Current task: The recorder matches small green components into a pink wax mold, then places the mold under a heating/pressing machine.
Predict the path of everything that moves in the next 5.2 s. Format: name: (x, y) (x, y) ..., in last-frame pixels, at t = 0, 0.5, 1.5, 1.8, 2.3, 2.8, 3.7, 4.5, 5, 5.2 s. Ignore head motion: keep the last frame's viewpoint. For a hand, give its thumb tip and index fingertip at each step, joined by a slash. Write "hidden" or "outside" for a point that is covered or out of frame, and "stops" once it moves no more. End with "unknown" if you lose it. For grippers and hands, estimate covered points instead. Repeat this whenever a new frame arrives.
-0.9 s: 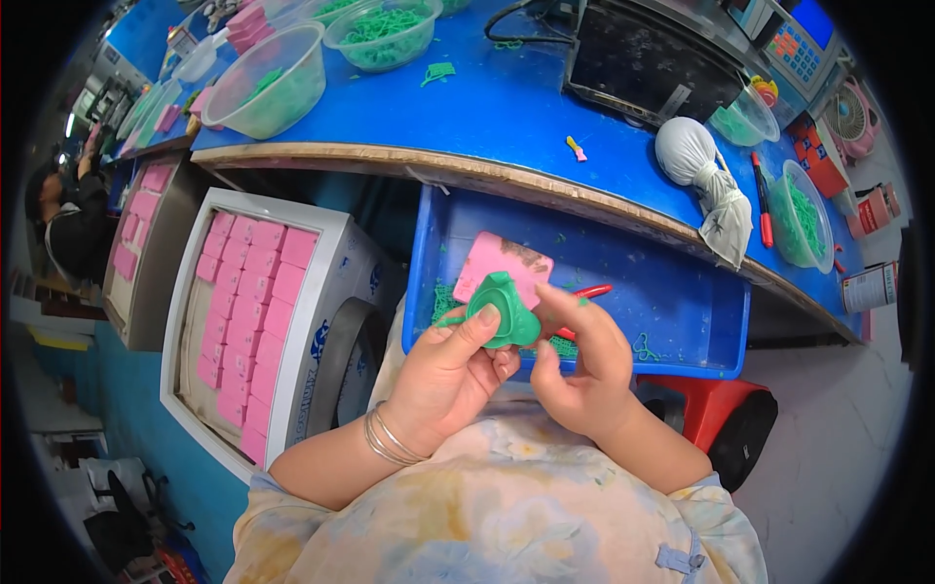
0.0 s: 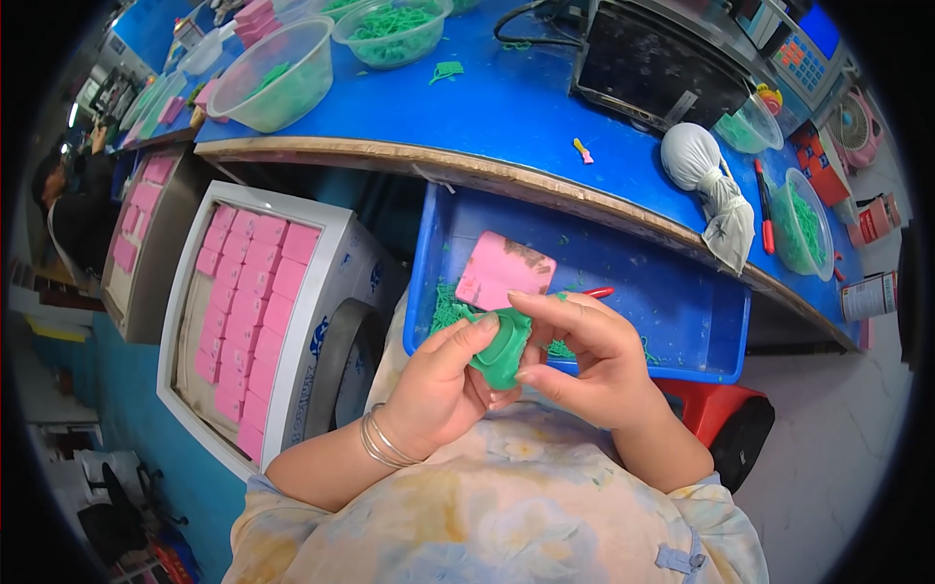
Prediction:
green wax piece: (501, 346) (499, 358) (506, 366) (506, 366) (504, 361) (505, 365) (506, 365) (507, 349) (517, 346) (517, 346)
left hand: (478, 311)/(529, 322) (487, 322)/(526, 336) (502, 331)/(537, 352) (498, 327)/(535, 348) (494, 320)/(534, 340) (497, 327)/(537, 351) (498, 328)/(530, 351) (484, 311)/(507, 357) (501, 320)/(507, 366) (509, 330)/(514, 367)
right hand: (526, 370)/(525, 294) (529, 369)/(524, 322) (534, 374)/(533, 335) (529, 383)/(526, 337) (538, 367)/(525, 333) (543, 365)/(530, 330) (537, 368)/(526, 336) (519, 396)/(532, 340) (516, 391)/(544, 370) (520, 393)/(551, 374)

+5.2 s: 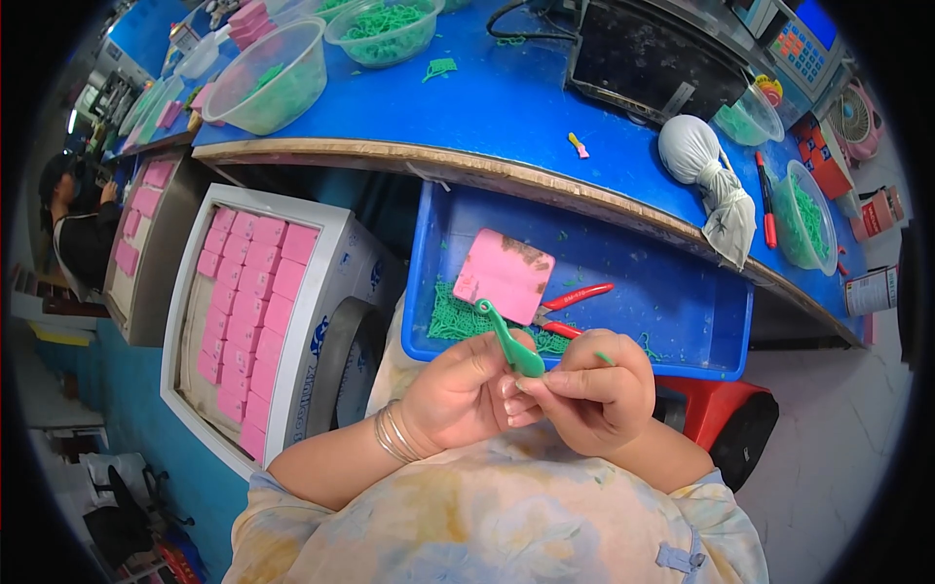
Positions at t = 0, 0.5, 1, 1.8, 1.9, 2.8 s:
green wax piece: (513, 345) (517, 337) (498, 348) (487, 379) stops
left hand: (506, 328)/(510, 366) (501, 335)/(522, 344) (515, 366)/(517, 329) (514, 383)/(515, 364) (515, 384)/(516, 362) (522, 383)/(513, 365)
right hand: (517, 391)/(547, 373) (526, 371)/(547, 331) (538, 367)/(536, 341) (546, 394)/(529, 375) stops

